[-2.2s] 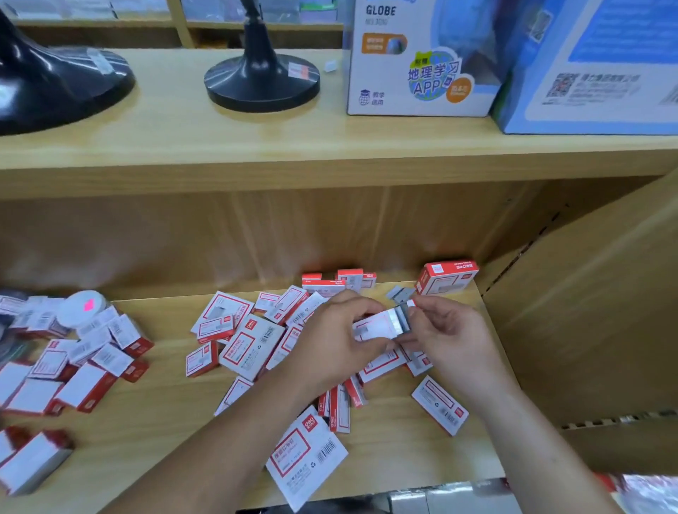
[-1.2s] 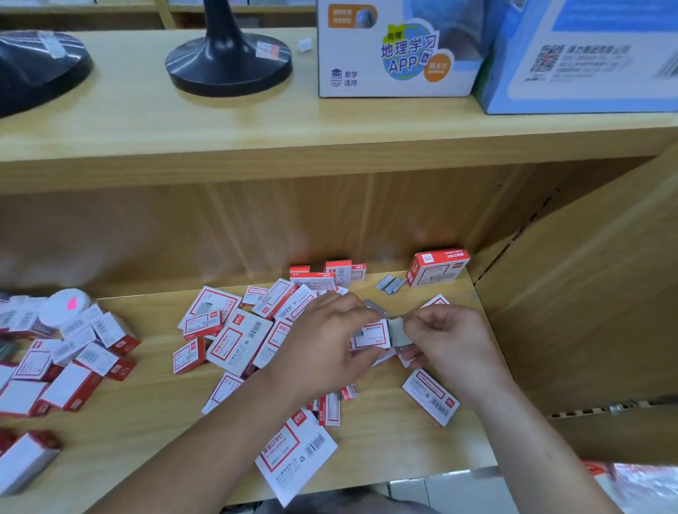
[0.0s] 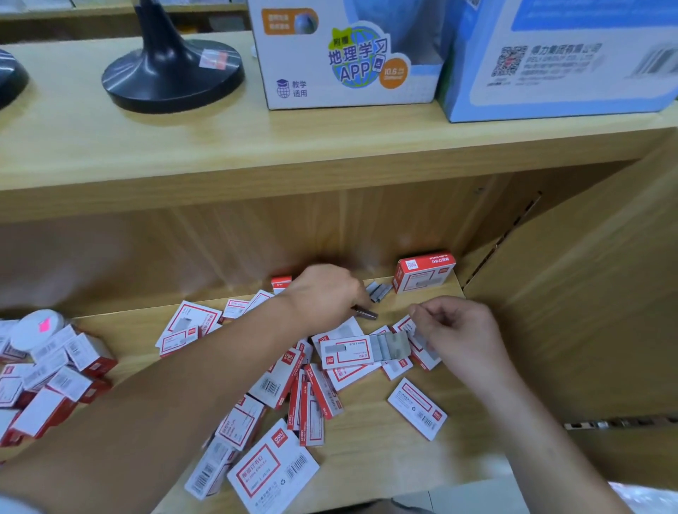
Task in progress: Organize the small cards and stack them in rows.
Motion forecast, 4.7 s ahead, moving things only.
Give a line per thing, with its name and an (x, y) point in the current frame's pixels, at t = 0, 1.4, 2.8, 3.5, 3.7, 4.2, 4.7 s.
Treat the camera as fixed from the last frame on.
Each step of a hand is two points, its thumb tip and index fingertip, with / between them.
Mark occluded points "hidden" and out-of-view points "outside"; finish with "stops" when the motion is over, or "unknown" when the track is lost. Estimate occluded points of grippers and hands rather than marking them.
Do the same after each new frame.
silver staple strip: (364, 313) (380, 345) hidden hidden hidden hidden hidden
silver staple strip: (383, 291) (383, 291) (383, 291) (394, 296) (397, 297) (405, 301) (412, 305)
silver staple strip: (378, 293) (378, 293) (378, 293) (378, 312) (378, 310) (379, 319) (379, 319)
left hand: (362, 302)/(374, 306) (360, 363)/(354, 334) (366, 291)/(354, 297) (375, 308)/(378, 306) (370, 312)/(377, 309) (369, 308)/(370, 310) (379, 301)/(386, 291)
right hand: (411, 309)/(415, 327) (384, 335)/(381, 339) (398, 329)/(406, 347) (391, 307)/(395, 313) (390, 301)/(391, 309) (417, 314)/(417, 311) (415, 317)/(418, 308)

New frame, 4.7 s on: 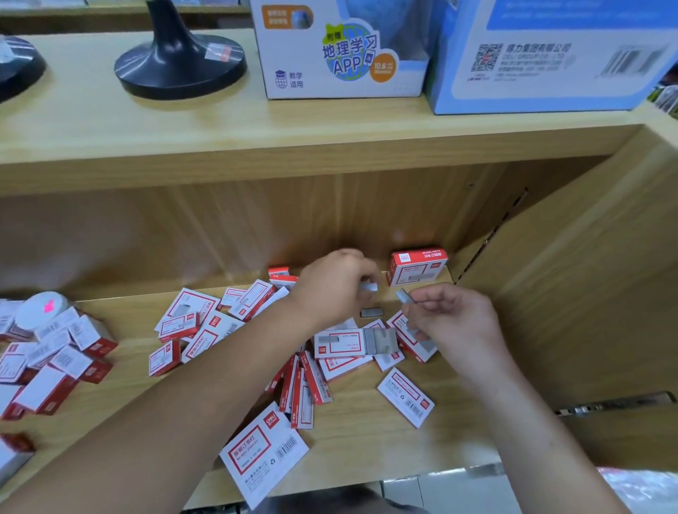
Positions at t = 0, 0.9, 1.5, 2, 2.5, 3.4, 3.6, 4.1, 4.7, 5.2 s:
silver staple strip: (404, 297) (381, 314) (372, 341) (371, 340) (369, 339) (374, 341) (374, 340) (375, 335) (368, 332) (361, 338)
silver staple strip: (369, 286) (378, 306) hidden hidden hidden hidden hidden hidden hidden hidden
left hand: (373, 293)/(380, 283) (372, 304)/(374, 297) (363, 361)/(358, 333) (352, 354)/(355, 333) (352, 352)/(353, 335) (352, 354)/(354, 336) (354, 354)/(351, 342) (374, 307)/(368, 301) (346, 349)/(346, 325) (353, 354)/(349, 327)
right hand: (406, 307)/(409, 299) (384, 321)/(381, 306) (378, 345)/(377, 343) (384, 332)/(377, 339) (380, 334)/(374, 337) (383, 336)/(378, 348) (382, 333)/(380, 343) (380, 327)/(387, 348) (377, 322)/(372, 333) (374, 335)/(369, 334)

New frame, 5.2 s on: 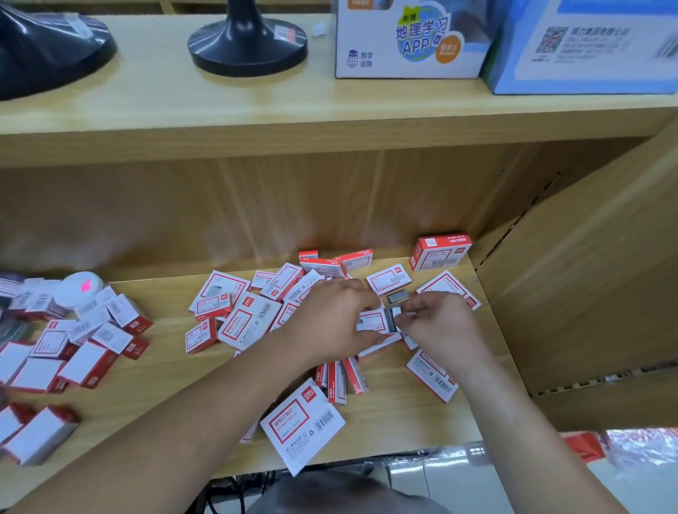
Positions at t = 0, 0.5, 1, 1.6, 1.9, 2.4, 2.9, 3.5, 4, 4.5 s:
small red and white staple box: (371, 321) (364, 325) (367, 323) (359, 329) stops
silver staple strip: (398, 297) (398, 297) (398, 297) (406, 292) (404, 291) (407, 280) (383, 288) (393, 310) (390, 320) hidden
left hand: (385, 331)/(379, 307) (381, 334)/(376, 305) (381, 339)/(374, 314) (406, 294)/(398, 285) (404, 293)/(396, 290) (404, 286)/(399, 283) (382, 289)/(378, 283) (364, 350)/(355, 319) (363, 340)/(359, 308) (365, 336)/(361, 304)
right hand: (403, 315)/(399, 314) (388, 316)/(385, 316) (389, 319)/(383, 318) (439, 300)/(431, 302) (441, 297)/(435, 300) (411, 288)/(411, 275) (391, 292)/(384, 277) (396, 329)/(382, 303) (399, 329)/(389, 315) (388, 310)/(407, 316)

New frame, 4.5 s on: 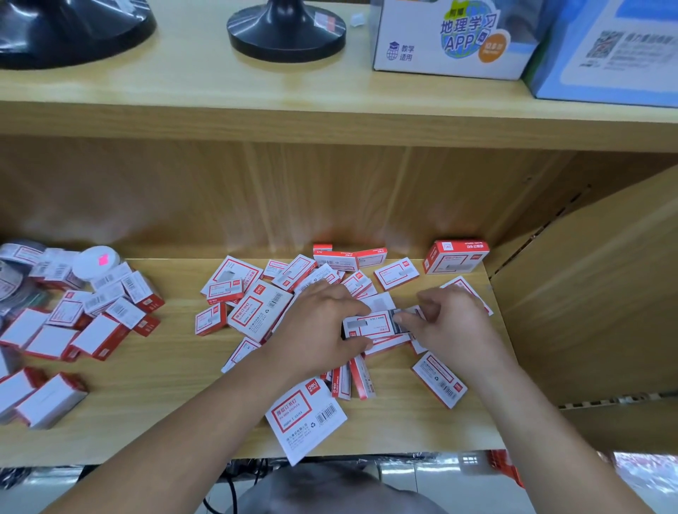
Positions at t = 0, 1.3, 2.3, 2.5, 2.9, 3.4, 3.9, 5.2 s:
small red and white staple box: (370, 325) (386, 324) (374, 327) (374, 328) (374, 329) (383, 326) (377, 320) (382, 324)
left hand: (373, 334)/(371, 302) (410, 336)/(396, 311) (364, 341)/(354, 318) (368, 338)/(358, 315) (356, 340)/(356, 315) (399, 341)/(375, 317) (384, 335)/(394, 296) (391, 338)/(398, 311)
right hand: (399, 310)/(417, 318) (413, 323)/(407, 321) (404, 322)/(400, 330) (404, 323)/(399, 333) (391, 324)/(393, 334) (398, 326)/(395, 336) (412, 313)/(406, 298) (407, 319)/(400, 305)

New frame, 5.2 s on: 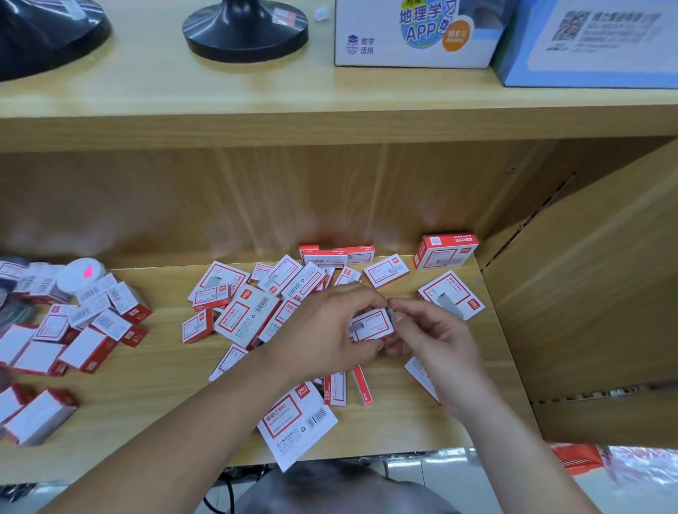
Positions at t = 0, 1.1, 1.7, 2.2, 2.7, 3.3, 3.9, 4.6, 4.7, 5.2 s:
left hand: (379, 339)/(386, 310) (368, 333)/(380, 306) (374, 336)/(384, 303) (380, 331)/(385, 293) (378, 333)/(384, 303) (377, 334)/(389, 304) (379, 329)/(390, 303) (366, 331)/(359, 294) (362, 330)/(360, 295) (362, 327)/(366, 292)
right hand: (395, 318)/(388, 305) (400, 320)/(398, 312) (392, 323)/(382, 309) (391, 314)/(383, 312) (391, 316)/(391, 306) (391, 316)/(391, 307) (390, 312)/(393, 314) (393, 321)/(395, 320) (394, 320)/(395, 320) (395, 317)/(389, 312)

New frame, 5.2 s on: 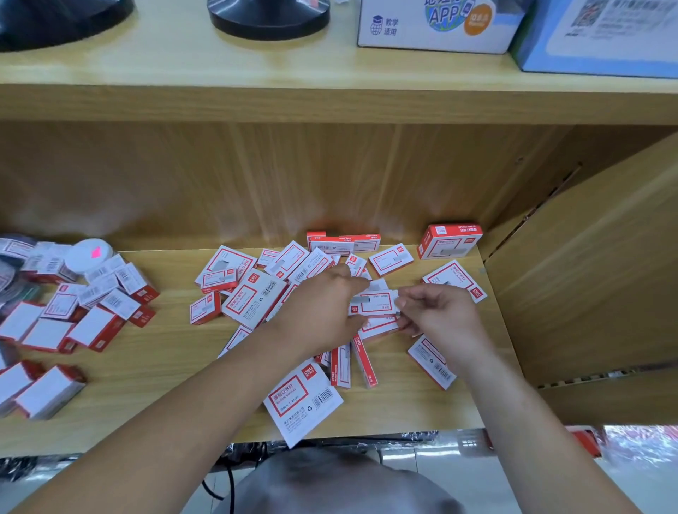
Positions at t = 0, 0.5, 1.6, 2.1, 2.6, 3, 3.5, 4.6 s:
small red and white staple box: (374, 303) (378, 304) (381, 283) (343, 279) (228, 331) (190, 351) (176, 359) (176, 359)
wide red and white staple box: (454, 283) (454, 283) (454, 283) (454, 283) (454, 283) (454, 283) (454, 283) (441, 289)
small red and white staple box: (355, 265) (355, 265) (355, 265) (355, 265) (355, 265) (355, 265) (355, 265) (391, 266)
left hand: (368, 311)/(372, 278) (387, 308)/(388, 278) (391, 294)/(391, 260) (342, 299)/(341, 260) (211, 348)/(225, 306) (182, 365)/(173, 345) (341, 354)/(338, 341) (379, 266)/(385, 252)
right hand: (400, 303)/(395, 298) (391, 315)/(381, 288) (402, 289)/(394, 276) (372, 280)/(366, 264) (238, 334)/(237, 324) (202, 318)/(200, 329) (383, 315)/(386, 314) (432, 299)/(441, 268)

